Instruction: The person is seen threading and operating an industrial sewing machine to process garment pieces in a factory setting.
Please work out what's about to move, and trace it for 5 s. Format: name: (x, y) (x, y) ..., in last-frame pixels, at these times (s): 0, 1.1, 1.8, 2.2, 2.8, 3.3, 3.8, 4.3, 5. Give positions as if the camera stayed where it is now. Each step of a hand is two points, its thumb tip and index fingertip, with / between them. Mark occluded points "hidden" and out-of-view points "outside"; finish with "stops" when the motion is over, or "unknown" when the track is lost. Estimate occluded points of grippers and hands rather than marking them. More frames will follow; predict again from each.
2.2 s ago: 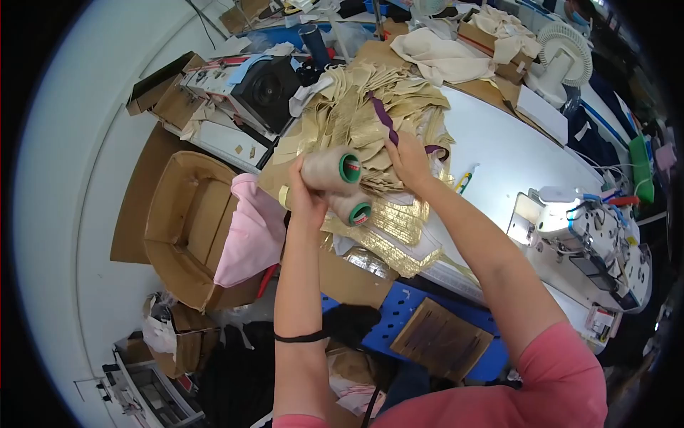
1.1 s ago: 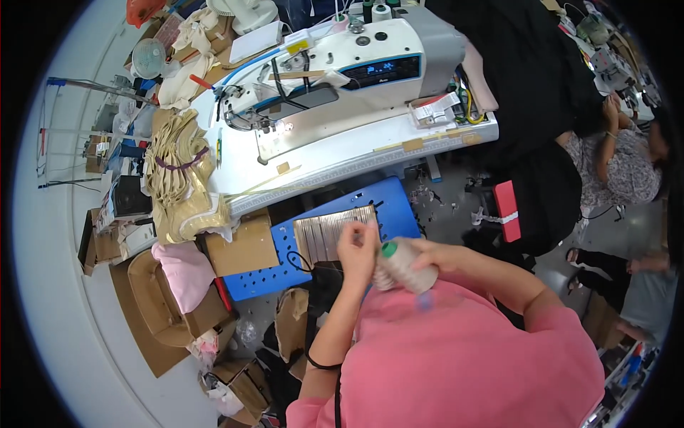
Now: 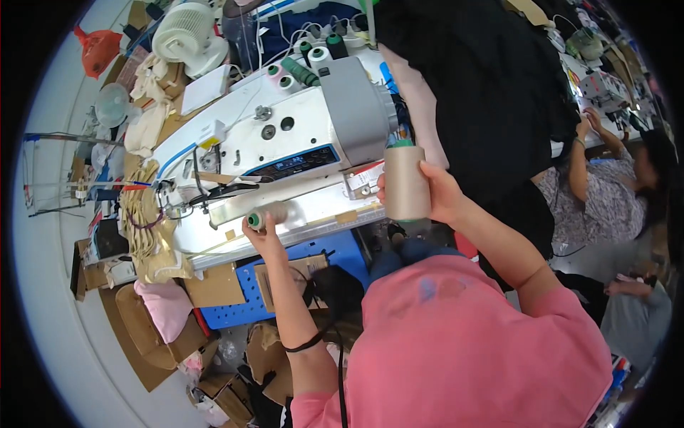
beige thread cone with green core: (406, 182) (476, 239) (359, 253) (349, 280) (367, 288) (360, 291) (365, 294) (366, 301) (354, 274)
left hand: (267, 214)/(248, 214) (353, 238)/(346, 230) (351, 270)/(338, 255) (375, 277)/(333, 284) (393, 283)/(353, 294) (384, 283)/(351, 294) (388, 285)/(356, 297) (388, 291)/(359, 304) (380, 271)/(337, 284)
right hand: (422, 161)/(382, 164) (484, 231)/(466, 211) (352, 249)/(338, 239) (348, 288)/(324, 270) (405, 282)/(367, 284) (379, 258)/(384, 256) (393, 281)/(366, 287) (349, 254)/(359, 254) (369, 255)/(371, 250)

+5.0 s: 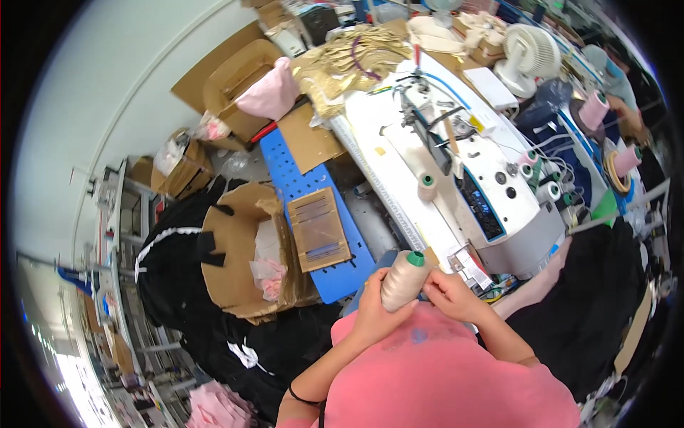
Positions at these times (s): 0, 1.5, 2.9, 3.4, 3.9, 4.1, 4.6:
beige thread cone with green core: (404, 281) (404, 166) (407, 147) (402, 137) (386, 138) (385, 148) (381, 176)
left hand: (413, 302)/(389, 269) (402, 160)/(415, 164) (401, 156)/(422, 145) (393, 125)/(416, 138) (381, 127)/(397, 127) (383, 143)/(398, 137) (371, 166)/(402, 176)
right hand: (426, 289)/(428, 290) (460, 215)/(468, 242) (400, 182)/(406, 180) (400, 190)/(418, 170) (488, 209)/(478, 211) (476, 209)/(469, 215) (420, 259)/(452, 281)

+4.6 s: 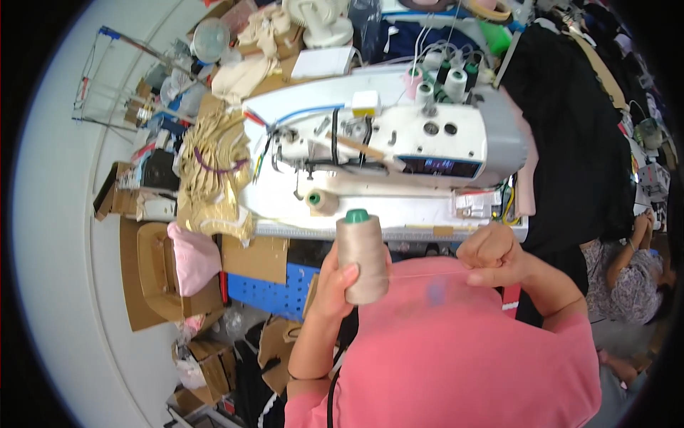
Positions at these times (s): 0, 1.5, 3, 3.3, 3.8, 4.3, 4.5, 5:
beige thread cone with green core: (362, 257) outside outside stops
pink thread cone with green core: hidden outside (504, 23) (553, 20) (544, 41) (483, 103) (483, 109) (492, 96)
left hand: (353, 269)/(373, 233) (486, 0)/outside (529, 34)/(512, 24) (568, 32)/(548, 3) (555, 59)/(541, 35) (479, 100)/(486, 93) (475, 105)/(484, 99) unknown
right hand: (468, 281)/(503, 262) outside (557, 6)/(556, 15) outside outside outside outside outside

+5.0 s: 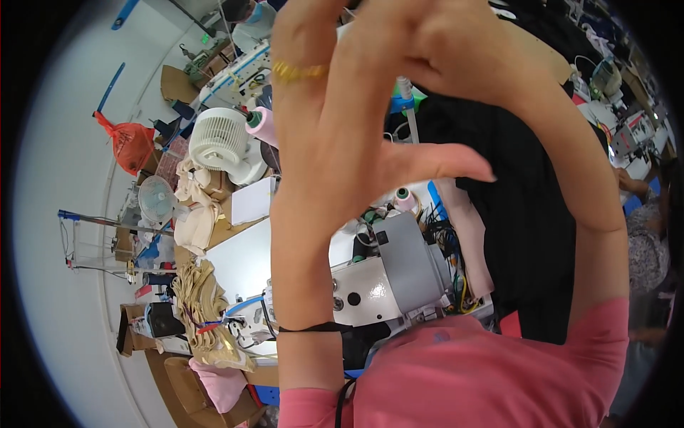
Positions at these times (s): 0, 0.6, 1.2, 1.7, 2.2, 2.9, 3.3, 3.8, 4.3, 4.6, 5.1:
left hand: (470, 142)/(424, 4) (311, 33)/(307, 50) (319, 50)/(310, 54) (307, 30)/(297, 22) (278, 26)/(292, 23) (253, 27)/(262, 27) (279, 23)/(283, 24) (289, 35)/(288, 7) unknown
right hand: (393, 57)/(413, 53) (421, 18)/(442, 25) (358, 79)/(347, 94) (321, 36)/outside (315, 6)/(233, 38) (439, 55)/(436, 65) (343, 31)/(316, 4) outside (375, 348)/(363, 349) (373, 351)/(357, 357) (380, 344)/(370, 347)

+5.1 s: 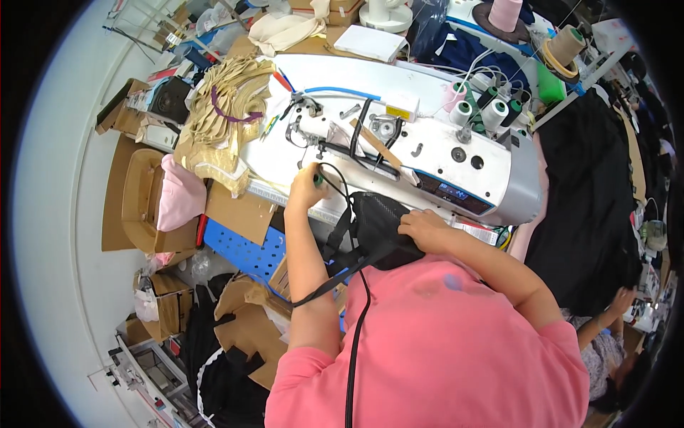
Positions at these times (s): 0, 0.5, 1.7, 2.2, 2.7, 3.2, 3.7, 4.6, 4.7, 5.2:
beige thread cone with green core: (320, 180) (415, 77) outside outside (501, 17) (517, 10) stops
pink thread cone with green core: (506, 12) (506, 12) (506, 12) outside (476, 10) (479, 21) outside (550, 39) (500, 39) (434, 106)
left hand: (327, 194)/(316, 169) (408, 79)/(383, 40) outside outside (490, 11)/outside (500, 28)/(479, 13) outside (545, 70)/(550, 27) (492, 56)/(498, 29) (425, 102)/(436, 89)
right hand: (413, 238)/(400, 236) (444, 182)/(444, 150) (536, 1)/outside unknown

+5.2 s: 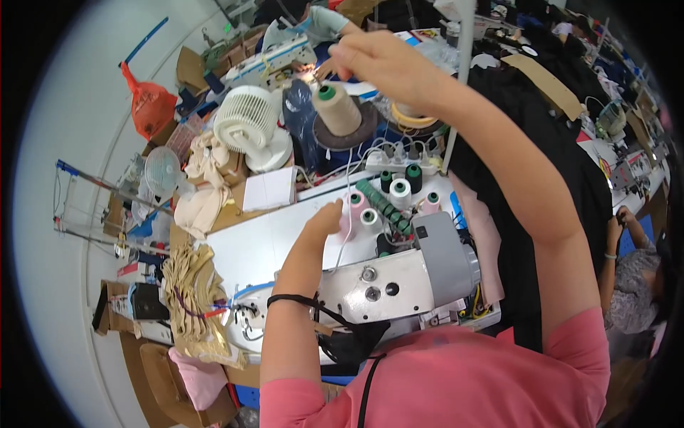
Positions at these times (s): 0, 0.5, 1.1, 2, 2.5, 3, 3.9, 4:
left hand: (337, 223)/(339, 203) (311, 174)/(299, 166) (280, 52)/(287, 59) (292, 50)/(294, 50) (259, 33)/(252, 26) (238, 35)/(253, 26) (238, 25)/(249, 24) (246, 24)/(255, 23)
right hand: (335, 56)/(343, 78) (334, 106)/(338, 100) outside/(406, 8) (316, 60)/(312, 76) (275, 44)/(231, 10) (288, 19)/(216, 46) (256, 5)/(256, 17) outside/(269, 6)

